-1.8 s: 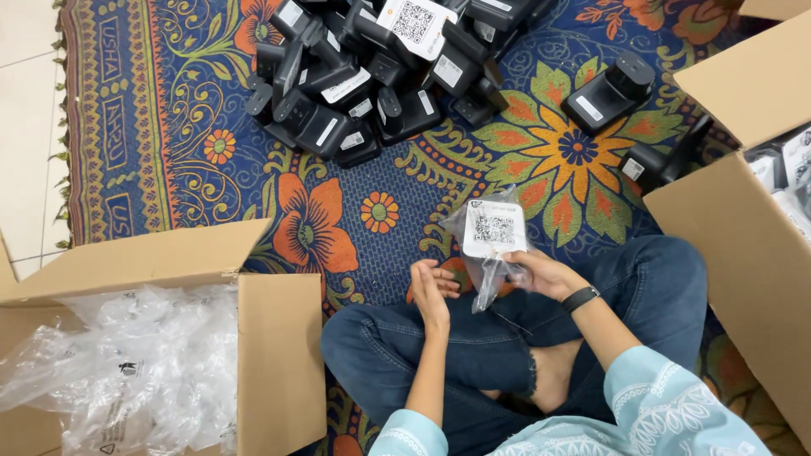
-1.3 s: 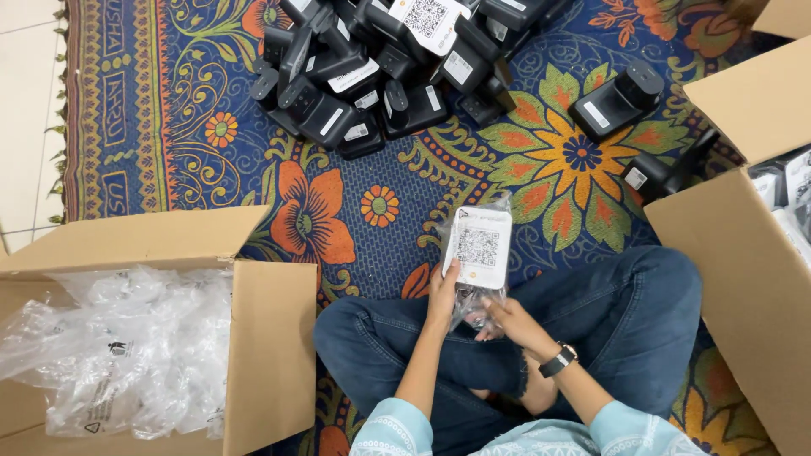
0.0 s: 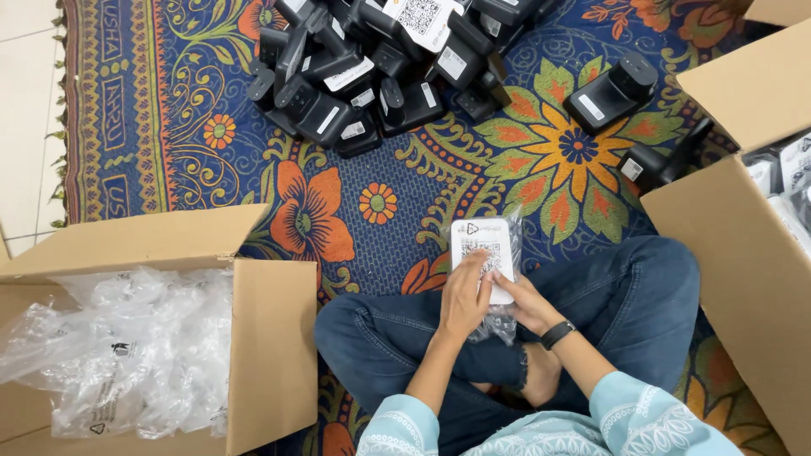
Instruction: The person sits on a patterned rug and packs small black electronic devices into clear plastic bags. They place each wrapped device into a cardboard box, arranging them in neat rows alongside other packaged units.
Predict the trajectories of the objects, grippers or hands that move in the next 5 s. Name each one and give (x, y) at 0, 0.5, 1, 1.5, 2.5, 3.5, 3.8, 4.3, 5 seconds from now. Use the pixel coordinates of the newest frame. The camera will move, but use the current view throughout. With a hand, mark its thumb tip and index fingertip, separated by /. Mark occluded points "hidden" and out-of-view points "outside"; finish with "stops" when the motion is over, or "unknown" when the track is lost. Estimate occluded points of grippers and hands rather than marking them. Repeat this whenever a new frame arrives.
bagged black QR-code device: (483, 257) (491, 242) (501, 246) (506, 257) (503, 255) outside outside outside outside
left hand: (487, 276)/(483, 254) (476, 264)/(453, 252) (456, 264)/(462, 255) (479, 222)/(496, 236) (511, 251)/(498, 242) outside outside outside outside
right hand: (499, 270)/(489, 267) (496, 260)/(487, 253) (492, 264)/(471, 261) (524, 273)/(543, 224) (533, 224)/(524, 216) outside outside outside outside

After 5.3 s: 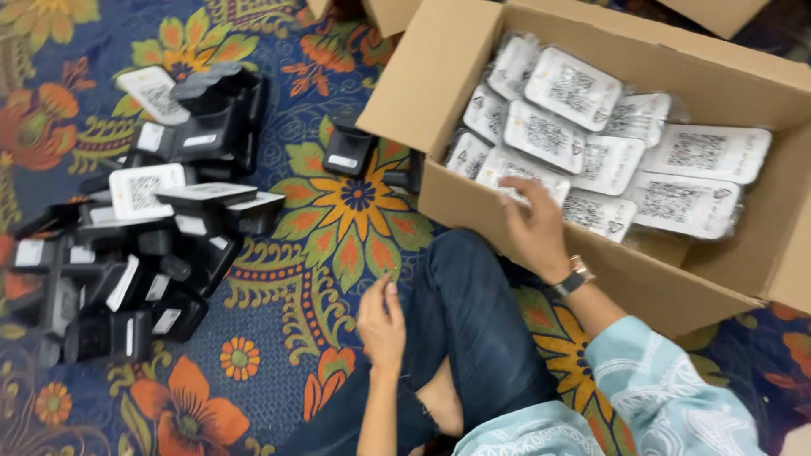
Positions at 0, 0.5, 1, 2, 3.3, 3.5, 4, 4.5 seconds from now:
black device with white QR-code face: (203, 210) (203, 210) (203, 210) (298, 339) (310, 338) (329, 331) (338, 335) (308, 353)
clear plastic bag: hidden hidden hidden hidden hidden outside outside (356, 275)
left hand: (390, 288)/(386, 278) (373, 342)/(349, 335) (296, 237)/(248, 227) (321, 362)/(309, 345) outside outside (226, 434)/outside (417, 355)/(394, 332)
right hand: (505, 200)/(505, 183) (379, 341)/(359, 284) (381, 358)/(365, 289) (381, 347)/(370, 285) (329, 315)/(330, 306) (351, 313)/(355, 309) (370, 320)/(375, 322) (388, 273)/(374, 282)

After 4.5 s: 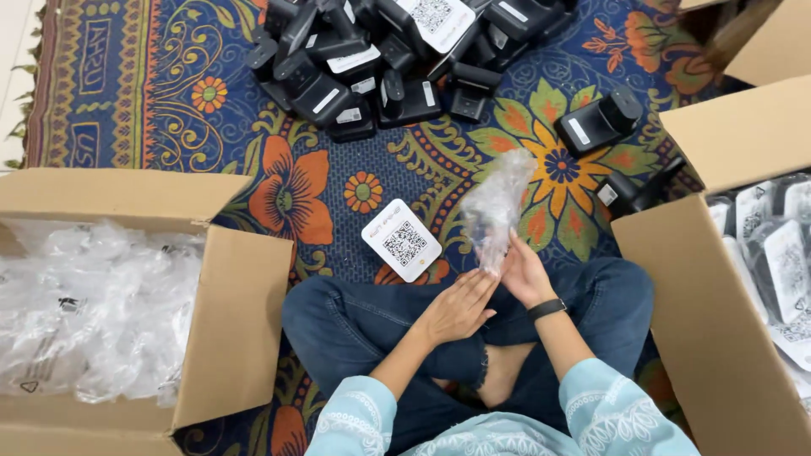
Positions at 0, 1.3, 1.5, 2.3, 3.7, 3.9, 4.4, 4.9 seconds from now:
black device with white QR-code face: (402, 239) (402, 239) (402, 239) (402, 239) (421, 248) (444, 258) (459, 250) (477, 277)
clear plastic bag: (494, 209) (480, 268) (489, 254) (492, 225) (466, 173) (467, 177) (492, 189) (512, 196)
left hand: (494, 312)/(496, 278) (403, 204)/(392, 193) (435, 223)/(449, 222) (442, 242)/(443, 244) (392, 252)/(407, 246) (414, 254)/(429, 251) (429, 256)/(435, 246) (451, 268)/(450, 257)
right hand: (515, 231)/(492, 228) (507, 230)/(495, 234) (523, 224)/(510, 229) (584, 176)/(555, 177) (490, 207)/(497, 206) (480, 205)/(494, 211) (486, 200)/(491, 215) (466, 226)/(467, 220)

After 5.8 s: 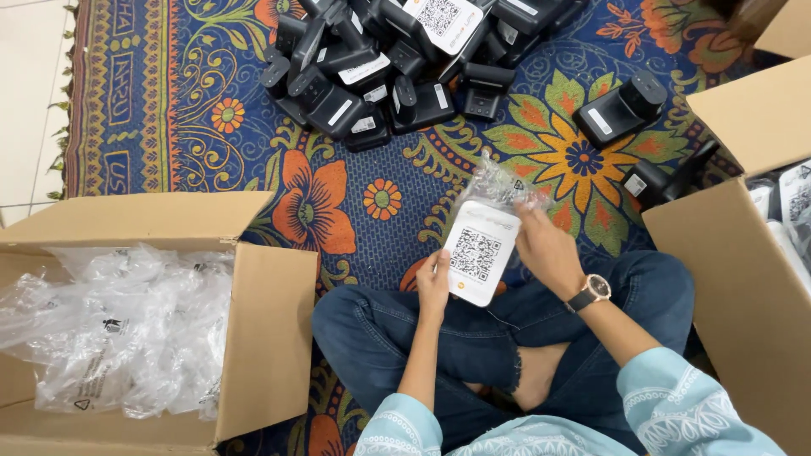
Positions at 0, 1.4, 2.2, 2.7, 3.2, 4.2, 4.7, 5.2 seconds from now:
black device with white QR-code face: (478, 252) (504, 237) (496, 243) (494, 235) (477, 230) (488, 230) (489, 260) (497, 278)
clear plastic bag: (497, 196) (500, 243) (496, 246) (489, 241) (477, 240) (485, 240) (487, 260) (499, 276)
left hand: (442, 252)/(450, 253) (481, 268)/(446, 234) (460, 261)/(453, 255) (481, 267)/(473, 253) (461, 257)/(458, 247) (454, 252)/(439, 245) (473, 265)/(457, 265) (494, 264)/(491, 254)
right hand: (519, 232)/(510, 206) (512, 252)/(503, 247) (518, 237)/(497, 240) (477, 245)/(514, 206) (510, 244)/(517, 239) (486, 247)/(489, 233) (504, 285)/(504, 282) (509, 250)/(498, 237)

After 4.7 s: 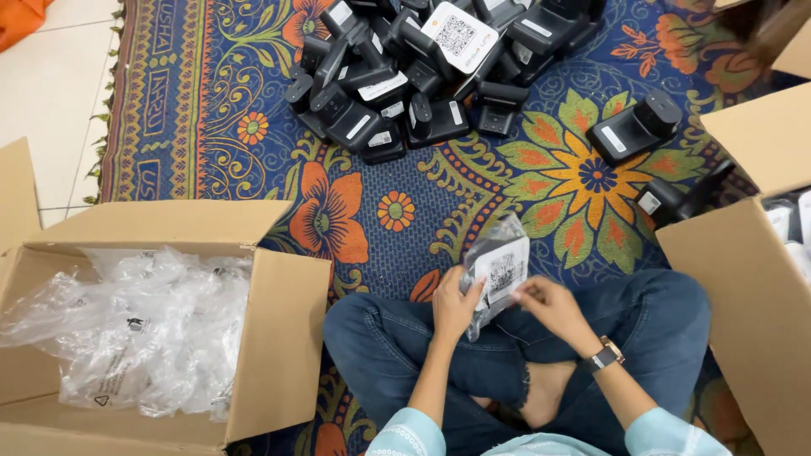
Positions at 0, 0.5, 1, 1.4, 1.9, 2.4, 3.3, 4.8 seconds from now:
black device with white QR-code face: (498, 272) (512, 290) (545, 283) (562, 278) outside outside outside outside
clear plastic bag: (495, 272) (512, 289) (545, 283) (562, 278) outside outside outside outside
left hand: (481, 277)/(466, 276) (503, 276)/(500, 266) (549, 300)/(520, 265) (543, 277)/(532, 262) (706, 263)/(687, 249) outside outside outside
right hand: (513, 298)/(514, 295) (518, 263)/(507, 249) (536, 251)/(532, 255) (550, 249)/(547, 253) (741, 326)/(740, 290) outside outside (801, 410)/outside

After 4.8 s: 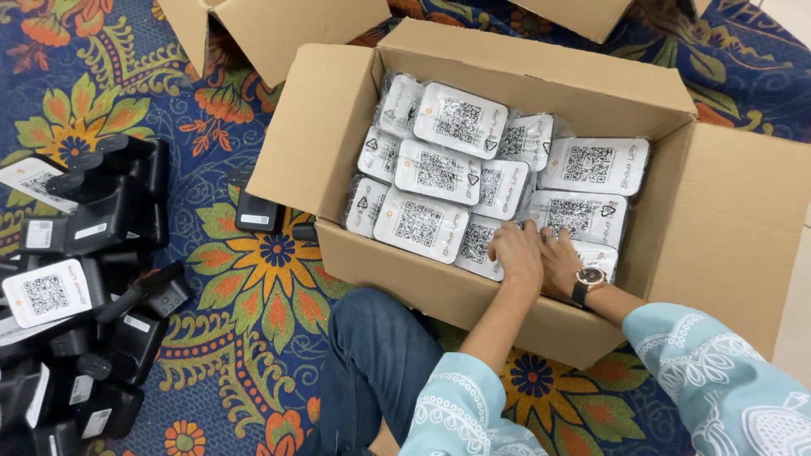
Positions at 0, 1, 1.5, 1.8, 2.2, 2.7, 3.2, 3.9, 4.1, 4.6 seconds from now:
black device with white QR-code face: (585, 262) (575, 311) hidden hidden hidden hidden hidden hidden hidden hidden
clear plastic bag: (585, 262) (575, 311) hidden hidden hidden hidden hidden hidden hidden hidden
clear plastic bag: hidden hidden hidden hidden outside outside outside (246, 433) (258, 419) (265, 414)
left hand: (524, 243)/(519, 233) (391, 385)/(387, 373) outside outside outside outside outside outside (260, 443)/(283, 434) (236, 440)/(244, 443)
right hand: (529, 269)/(527, 243) (464, 257)/(450, 241) outside outside outside outside outside (287, 370)/(287, 376) (314, 364)/(307, 374) (331, 382)/(322, 372)

